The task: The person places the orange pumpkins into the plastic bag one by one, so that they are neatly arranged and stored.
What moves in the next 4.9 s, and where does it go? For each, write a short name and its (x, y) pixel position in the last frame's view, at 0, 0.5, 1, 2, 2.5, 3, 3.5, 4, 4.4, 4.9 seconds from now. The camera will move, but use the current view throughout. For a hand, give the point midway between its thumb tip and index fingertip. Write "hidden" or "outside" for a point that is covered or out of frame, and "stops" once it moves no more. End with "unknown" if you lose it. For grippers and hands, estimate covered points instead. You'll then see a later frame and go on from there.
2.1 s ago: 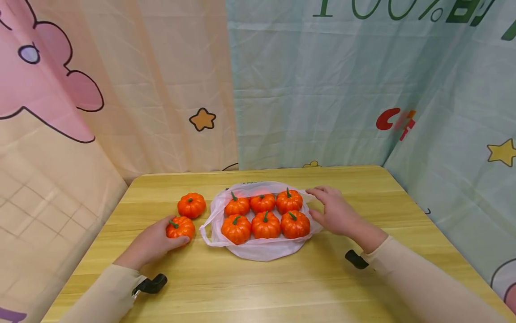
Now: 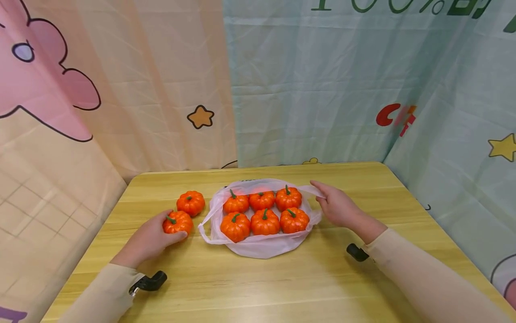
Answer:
small orange pumpkin: (178, 223) (194, 206) (227, 196) (249, 200) stops
left hand: (176, 223) (194, 203) (226, 194) (250, 196) (251, 198) unknown

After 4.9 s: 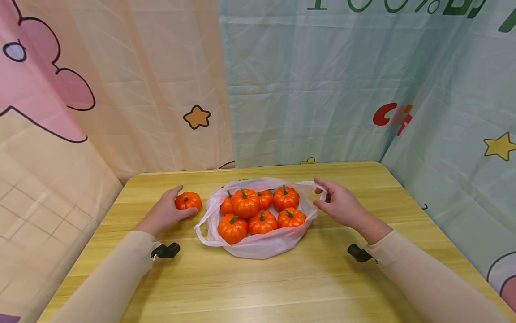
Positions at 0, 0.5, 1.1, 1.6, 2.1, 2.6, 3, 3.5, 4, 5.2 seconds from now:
small orange pumpkin: (189, 203) (190, 203) (189, 202) (189, 203) (189, 203) (189, 204) (191, 189) (231, 176) (269, 183) (279, 198)

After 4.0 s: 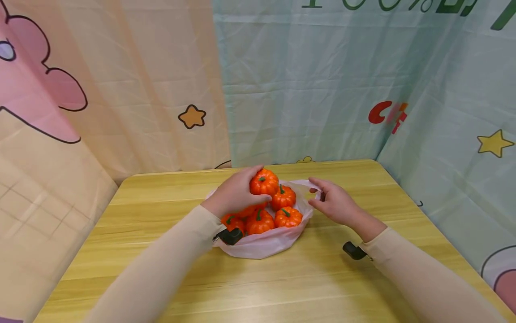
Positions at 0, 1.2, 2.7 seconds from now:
small orange pumpkin: (264, 183) (275, 198) (276, 198)
left hand: (266, 182) (276, 199) (274, 200)

